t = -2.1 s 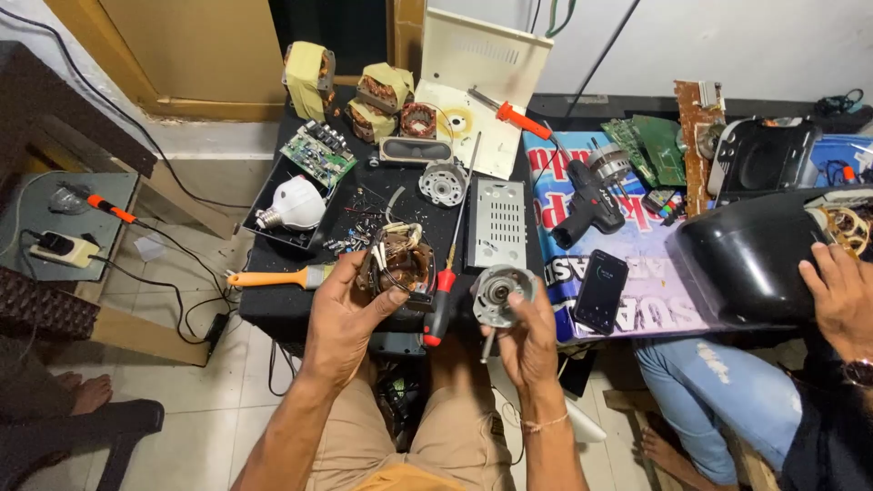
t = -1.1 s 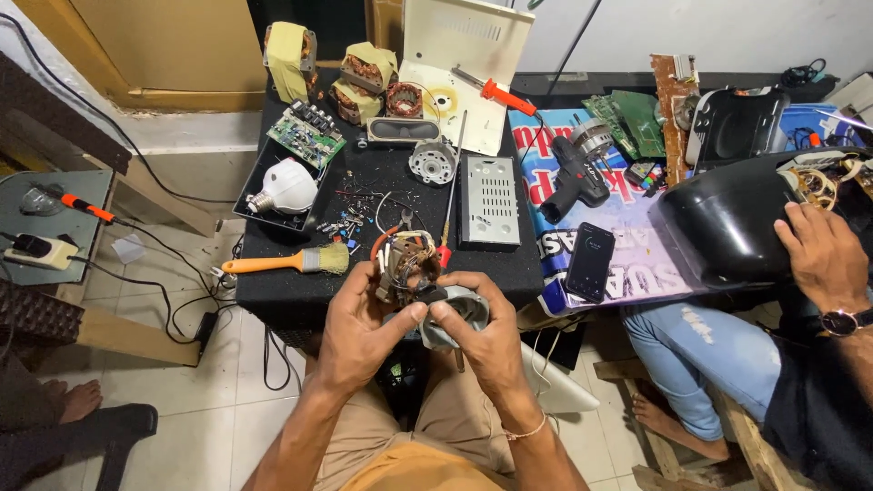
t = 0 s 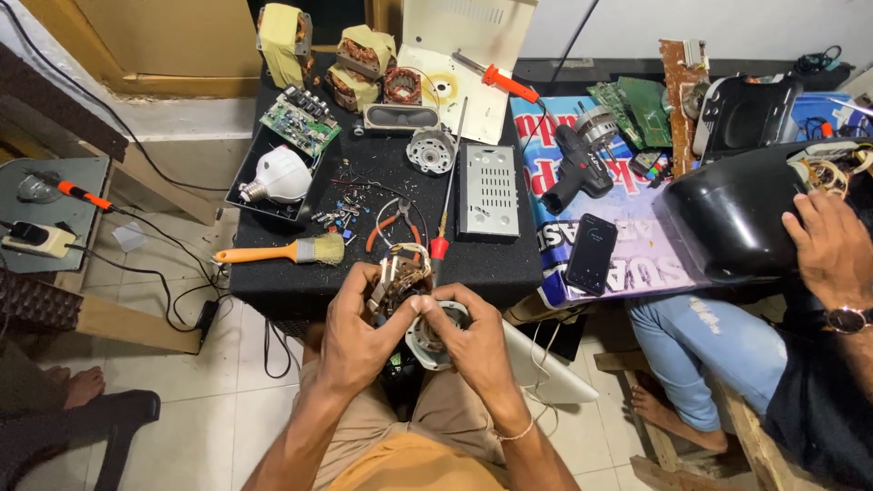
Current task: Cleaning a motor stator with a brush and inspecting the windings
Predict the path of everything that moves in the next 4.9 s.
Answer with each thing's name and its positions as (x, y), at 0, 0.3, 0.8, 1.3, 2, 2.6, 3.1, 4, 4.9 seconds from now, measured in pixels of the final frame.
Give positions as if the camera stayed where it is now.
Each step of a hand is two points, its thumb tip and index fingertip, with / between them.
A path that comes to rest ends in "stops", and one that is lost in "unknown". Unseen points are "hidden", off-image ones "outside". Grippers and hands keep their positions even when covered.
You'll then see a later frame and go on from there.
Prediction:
silver motor end cap with bearing and rod: (439, 334) (437, 333) (448, 334) (448, 331) (450, 327) (447, 330) (448, 330) (439, 290) (444, 294)
left hand: (420, 305)/(397, 291) (411, 306)/(394, 292) (406, 314)/(405, 271) (419, 305)/(407, 268) (406, 303)/(400, 273) (392, 283)/(393, 277) (391, 285)/(392, 277) (409, 296)/(392, 277) (430, 315)/(403, 289)
right hand: (420, 305)/(423, 310) (424, 303)/(424, 311) (436, 306)/(432, 312) (440, 301)/(432, 309) (443, 295)/(437, 305) (433, 303)/(428, 306) (441, 297)/(432, 299) (437, 321)/(451, 250) (417, 336)/(447, 264)

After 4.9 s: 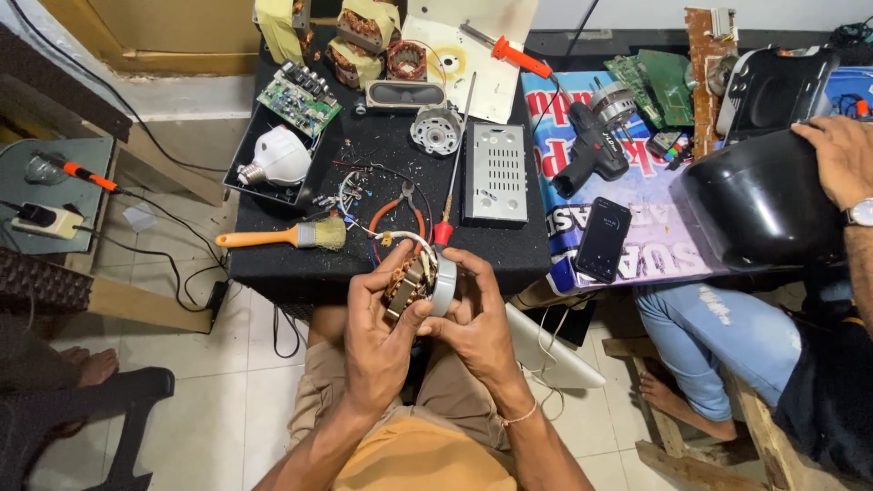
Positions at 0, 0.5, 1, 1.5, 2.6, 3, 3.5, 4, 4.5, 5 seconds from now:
copper-wound motor stator with white leads: (409, 284) (418, 278) (424, 279) (424, 281) (389, 268) (392, 273) (408, 277) (420, 281) (429, 283) (430, 288)
left hand: (428, 309)/(400, 282) (420, 306)/(404, 284) (427, 306)/(408, 295) (432, 309)/(411, 302) (383, 277)/(368, 280) (393, 281)/(377, 283) (418, 291)/(398, 289) (434, 296)/(409, 294) (446, 300)/(419, 297) (446, 315)/(422, 307)
right hand: (415, 330)/(447, 255) (411, 338)/(451, 260) (422, 335)/(451, 257) (424, 341)/(450, 259) (473, 309)/(459, 237) (473, 311)/(465, 235) (445, 325)/(458, 241) (431, 332)/(452, 248) (425, 333)/(449, 253) (433, 343)/(448, 255)

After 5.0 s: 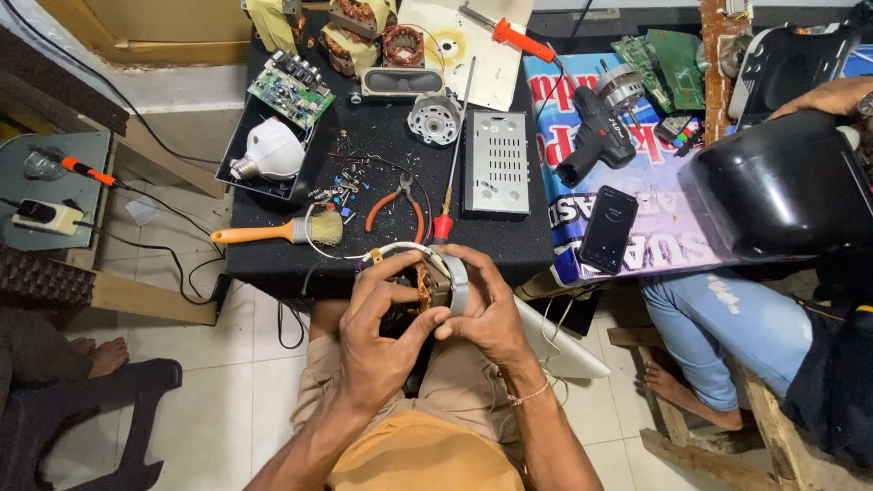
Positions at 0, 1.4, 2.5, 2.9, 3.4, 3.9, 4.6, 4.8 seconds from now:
copper-wound motor stator with white leads: (430, 285) (412, 288) (307, 295) (297, 291) (313, 282) (333, 281) (348, 278) (355, 270)
silver motor end cap with bearing and rod: (456, 285) (450, 272) (407, 175) (426, 179) stops
silver perforated motor end cap: (434, 120) (434, 120) (434, 120) (424, 113) (438, 94) (448, 182) (487, 225) (454, 245)
left hand: (447, 314)/(422, 305) (445, 313)/(415, 274) (274, 307)/(292, 261) (256, 295)/(295, 253) (274, 277)/(313, 241) (297, 277)/(329, 240) (309, 271)/(344, 239) (326, 267)/(343, 232)
right hand: (434, 340)/(449, 250) (446, 285)/(435, 247) (402, 137)/(411, 125) (419, 113)/(444, 108) (448, 88)/(461, 94) (467, 166)/(453, 158) (531, 217)/(490, 184) (508, 238)/(451, 200)

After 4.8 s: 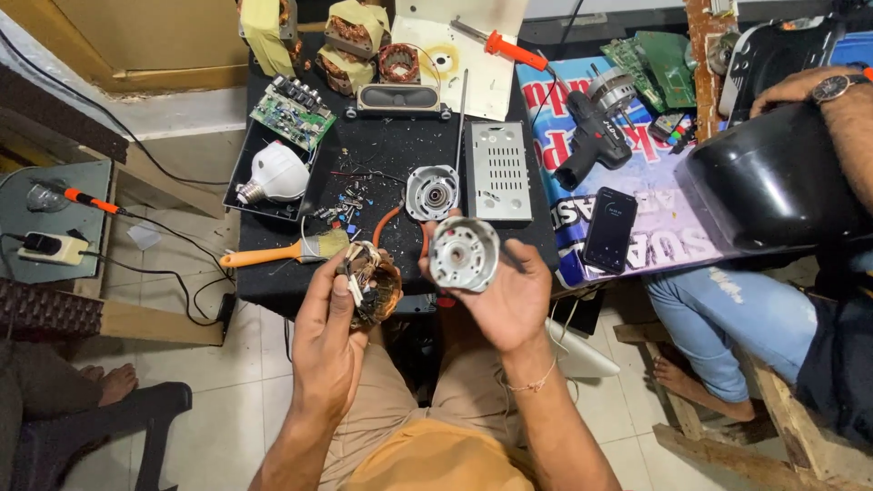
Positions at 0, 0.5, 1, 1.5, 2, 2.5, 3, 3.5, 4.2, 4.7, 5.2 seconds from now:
copper-wound motor stator with white leads: (370, 286) (362, 278) (412, 288) (422, 293) (415, 296) (421, 281) (428, 276) (428, 280) (413, 299) (416, 288) (402, 294)
silver perforated motor end cap: (462, 255) (426, 275) (435, 282) (444, 289) (441, 305) stops
left hand: (341, 286)/(355, 250) (369, 296)/(352, 250) (438, 311)/(411, 259) (449, 318)/(420, 262) (444, 322)/(406, 253) (437, 299)/(415, 247) (438, 305)/(425, 284) (425, 303)/(418, 295) (427, 301)/(424, 283) (422, 299)/(381, 270) (437, 300)/(393, 276)
right hand: (517, 246)/(459, 212) (478, 273)/(435, 227) (461, 273)/(412, 239) (452, 281)/(420, 244) (454, 269)/(420, 250) (449, 264)/(427, 253) (451, 265)/(432, 240) (449, 267)/(430, 245) (439, 276)/(423, 253) (449, 280)/(425, 248) (431, 307)/(418, 257)

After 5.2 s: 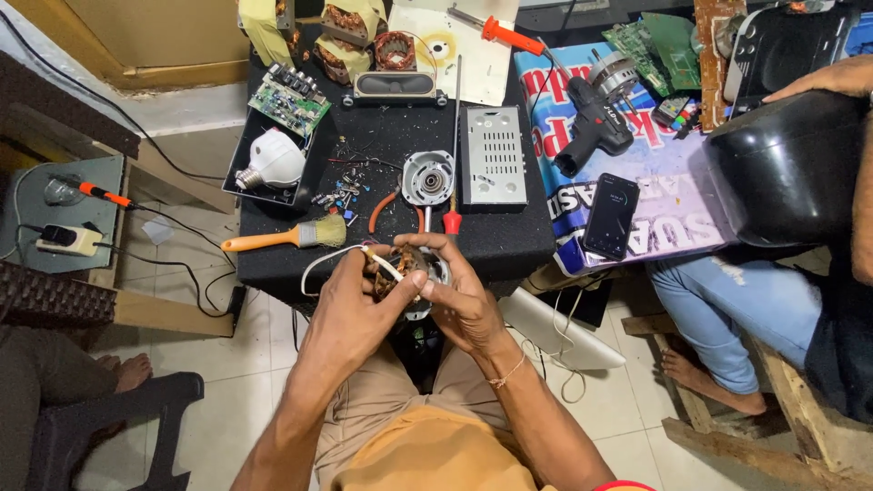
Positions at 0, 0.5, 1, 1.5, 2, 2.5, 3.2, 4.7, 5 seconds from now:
copper-wound motor stator with white leads: (393, 273) (400, 261) (431, 270) (440, 275) (431, 263) (427, 263) (429, 263) (444, 256) (444, 255)
silver perforated motor end cap: (427, 282) (444, 270) (458, 273) (465, 275) (458, 268) (449, 257) (450, 262) (463, 262) (464, 260)
left hand: (426, 277)/(386, 256) (405, 274)/(384, 239) (451, 307)/(422, 241) (455, 305)/(442, 248) (458, 288)/(423, 230) (462, 283)/(414, 233) (465, 287)/(419, 231) (464, 301)/(433, 222) (462, 300)/(433, 221)
right hand: (419, 284)/(409, 236) (456, 277)/(433, 217) (485, 265)/(424, 224) (483, 241)/(423, 224) (478, 239)/(425, 216) (469, 244)/(427, 210) (469, 240)/(431, 214) (483, 233)/(440, 210) (478, 236)/(442, 211)

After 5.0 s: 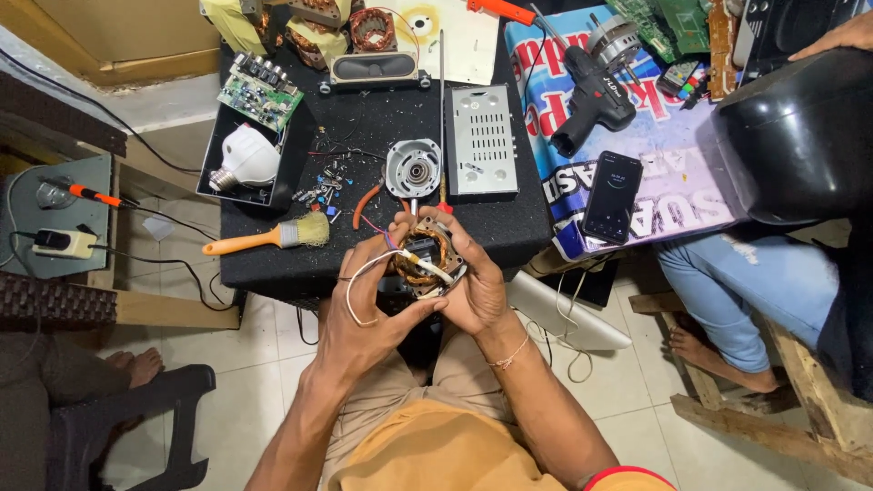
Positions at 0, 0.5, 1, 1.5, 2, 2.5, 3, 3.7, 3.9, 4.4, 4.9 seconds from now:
copper-wound motor stator with white leads: (424, 259) (440, 254) (443, 252) (445, 249) (447, 248) (444, 249) (443, 249) (440, 253) (441, 253) stops
silver perforated motor end cap: (447, 262) (462, 256) stops
left hand: (444, 306)/(409, 225) (422, 296)/(398, 234) (420, 288)/(412, 262) (437, 283)/(433, 255) (436, 284)/(430, 254) (433, 287)/(442, 265) (420, 279)/(430, 262) (416, 288)/(421, 267) (414, 284)/(419, 266) (433, 295)/(426, 246) (438, 290)/(439, 256)
right hand: (459, 236)/(422, 210) (469, 222)/(435, 202) (469, 219)/(437, 201) stops

